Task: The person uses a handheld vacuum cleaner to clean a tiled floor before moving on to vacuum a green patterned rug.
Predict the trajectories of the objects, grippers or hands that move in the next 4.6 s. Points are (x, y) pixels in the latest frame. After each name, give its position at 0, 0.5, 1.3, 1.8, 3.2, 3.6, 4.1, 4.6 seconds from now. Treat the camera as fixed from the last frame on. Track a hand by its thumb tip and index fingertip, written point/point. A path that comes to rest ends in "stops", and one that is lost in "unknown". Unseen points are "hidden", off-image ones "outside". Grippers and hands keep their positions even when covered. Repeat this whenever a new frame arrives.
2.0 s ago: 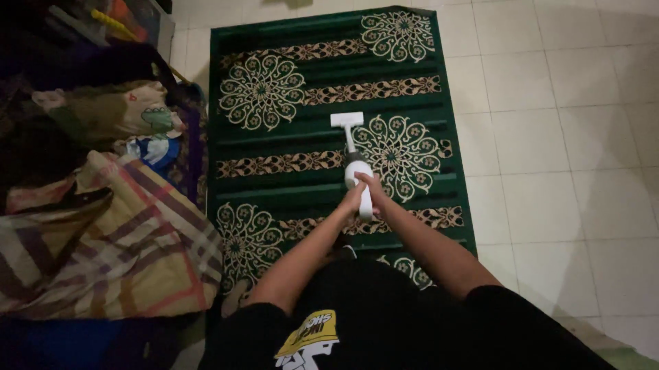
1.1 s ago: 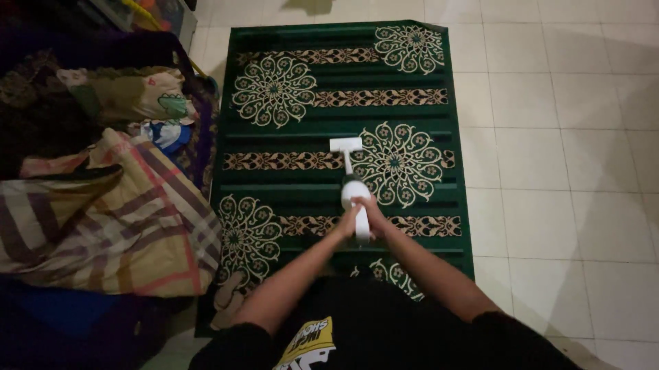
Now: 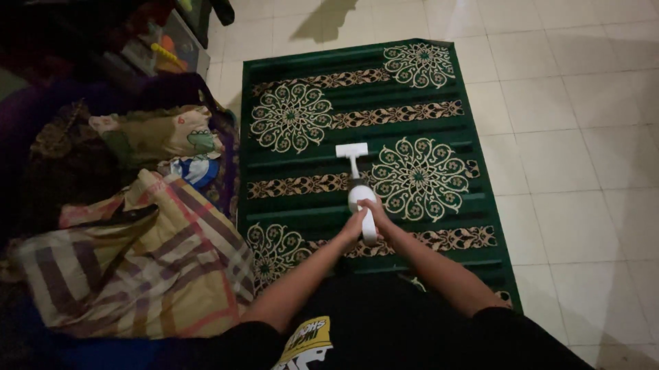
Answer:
white stick vacuum cleaner: (359, 190) (348, 242) (345, 179) (344, 185) (320, 163) (316, 178) (310, 263) (289, 240)
left hand: (364, 206)/(376, 214) (356, 264)/(366, 267) (354, 195)/(361, 200) (353, 201)/(359, 206) (329, 177)/(333, 178) (325, 194)/(335, 200) (320, 289)/(331, 290) (300, 263)/(307, 261)
right hand: (359, 201)/(363, 197) (352, 259)/(355, 249) (348, 188)/(351, 182) (346, 196)/(350, 191) (320, 170)/(316, 173) (321, 189)/(321, 188) (314, 281)/(317, 266) (293, 256)/(299, 243)

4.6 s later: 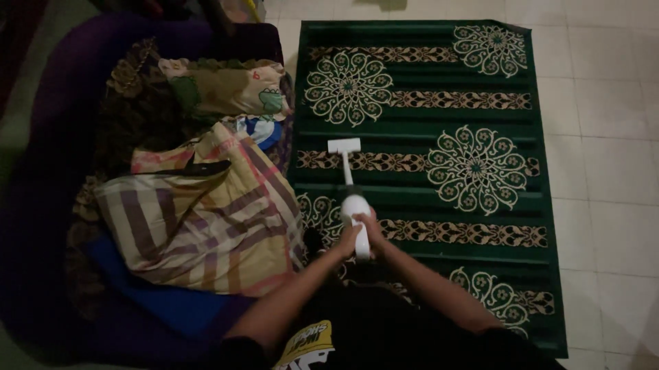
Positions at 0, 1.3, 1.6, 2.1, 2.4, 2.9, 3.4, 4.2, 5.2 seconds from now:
white stick vacuum cleaner: (353, 200) (346, 209) (343, 224) (350, 189) (362, 148) (363, 154) (369, 235) (382, 165) (376, 241)
left hand: (360, 224)/(366, 223) (351, 232)/(363, 239) (349, 248)/(363, 255) (353, 210)/(364, 216) (366, 164)/(374, 166) (376, 168)/(363, 170) (381, 263)/(374, 252) (385, 184)/(382, 185) (376, 270)/(378, 265)
right hand: (357, 215)/(361, 204) (348, 222)/(353, 212) (346, 239)/(352, 228) (353, 199)/(356, 191) (365, 154)/(366, 152) (366, 160)/(365, 161) (374, 251)/(376, 240) (382, 174)/(383, 171) (375, 255)/(381, 248)

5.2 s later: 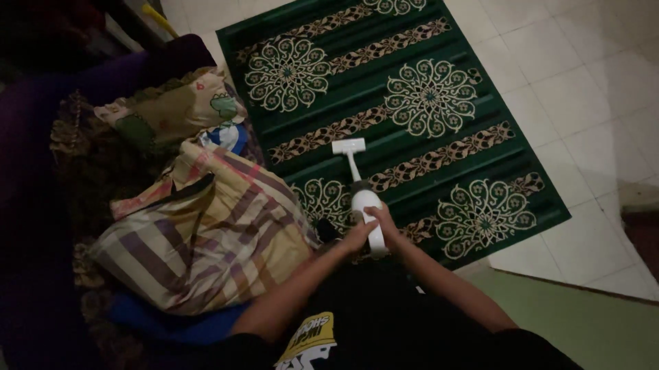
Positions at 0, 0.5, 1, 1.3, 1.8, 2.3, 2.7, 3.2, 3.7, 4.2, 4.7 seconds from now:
white stick vacuum cleaner: (364, 195) (366, 193) (372, 126) (370, 125) (371, 179) (376, 214) (384, 178) (404, 131) (400, 125) (451, 84) (480, 46)
left hand: (376, 220)/(375, 217) (375, 219)/(375, 214) (379, 142)/(380, 142) (374, 143)/(379, 147) (373, 203)/(378, 210) (376, 242)/(379, 244) (381, 206)/(383, 208) (397, 154)/(398, 158) (393, 149)/(396, 155) (443, 109)/(438, 118) (476, 65)/(478, 77)
right hand: (369, 207)/(371, 200) (369, 204)/(373, 197) (374, 132)/(376, 131) (369, 131)/(374, 129) (370, 189)/(379, 183) (375, 228)/(380, 220) (384, 189)/(389, 186) (401, 138)/(406, 137) (397, 134)/(399, 135) (449, 87)/(454, 90) (483, 46)/(482, 51)

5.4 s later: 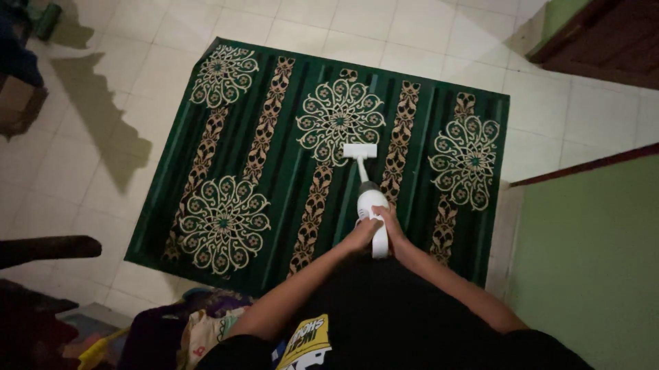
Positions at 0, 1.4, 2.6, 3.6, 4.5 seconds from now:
white stick vacuum cleaner: (371, 195) (369, 155) (408, 125) (400, 117) (433, 114)
left hand: (378, 222)/(386, 222) (378, 179)/(379, 189) (422, 151)/(415, 149) (412, 145)/(414, 140) (442, 146)/(439, 143)
right hand: (376, 208)/(379, 201) (374, 167)/(372, 166) (411, 139)/(417, 136) (397, 130)/(406, 132) (432, 125)/(426, 131)

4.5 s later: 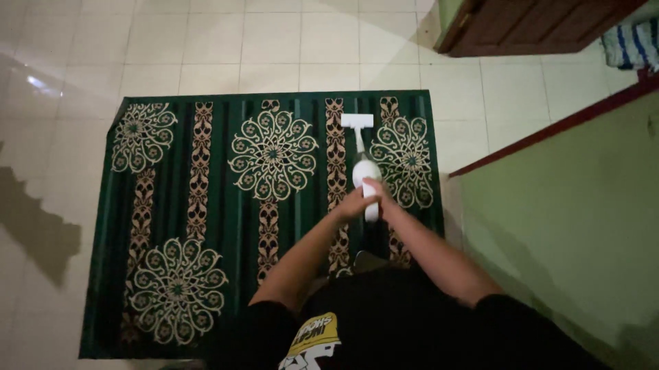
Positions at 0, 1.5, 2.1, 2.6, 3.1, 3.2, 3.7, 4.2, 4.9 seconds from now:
white stick vacuum cleaner: (364, 165) (382, 213) (383, 140) (391, 147) (412, 213) (414, 218) (404, 171) (400, 115) (409, 182)
left hand: (379, 198)/(377, 191) (401, 248)/(402, 239) (400, 165)/(399, 163) (412, 169)/(404, 171) (438, 247)/(437, 242) (439, 254)/(437, 248) (423, 203)/(422, 200) (414, 138)/(411, 143) (433, 215)/(431, 207)
right hand: (366, 178)/(362, 182) (383, 226)/(384, 223) (385, 149)/(377, 156) (394, 155)/(387, 165) (415, 230)/(411, 233) (418, 236)/(416, 232) (407, 186)/(401, 191) (397, 131)/(392, 138) (412, 200)/(414, 195)

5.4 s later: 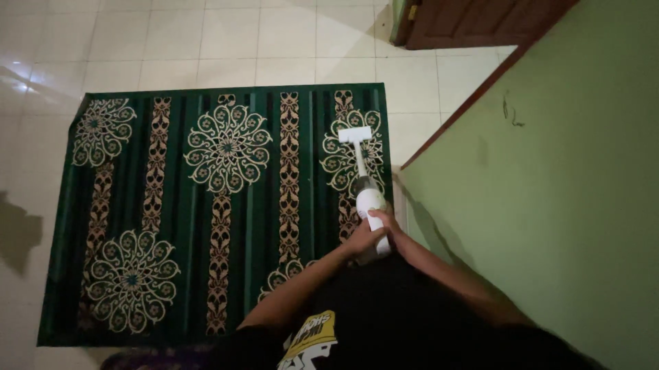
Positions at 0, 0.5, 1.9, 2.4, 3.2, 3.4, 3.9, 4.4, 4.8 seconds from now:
white stick vacuum cleaner: (368, 193) (362, 117) (310, 36) outside outside outside outside outside outside
left hand: (388, 229)/(387, 219) (375, 139)/(379, 139) (317, 53)/(322, 59) (325, 11)/(320, 20) outside outside outside outside outside
right hand: (371, 210)/(375, 201) (361, 119)/(359, 123) (313, 48)/(308, 58) outside/(319, 4) outside outside outside outside outside

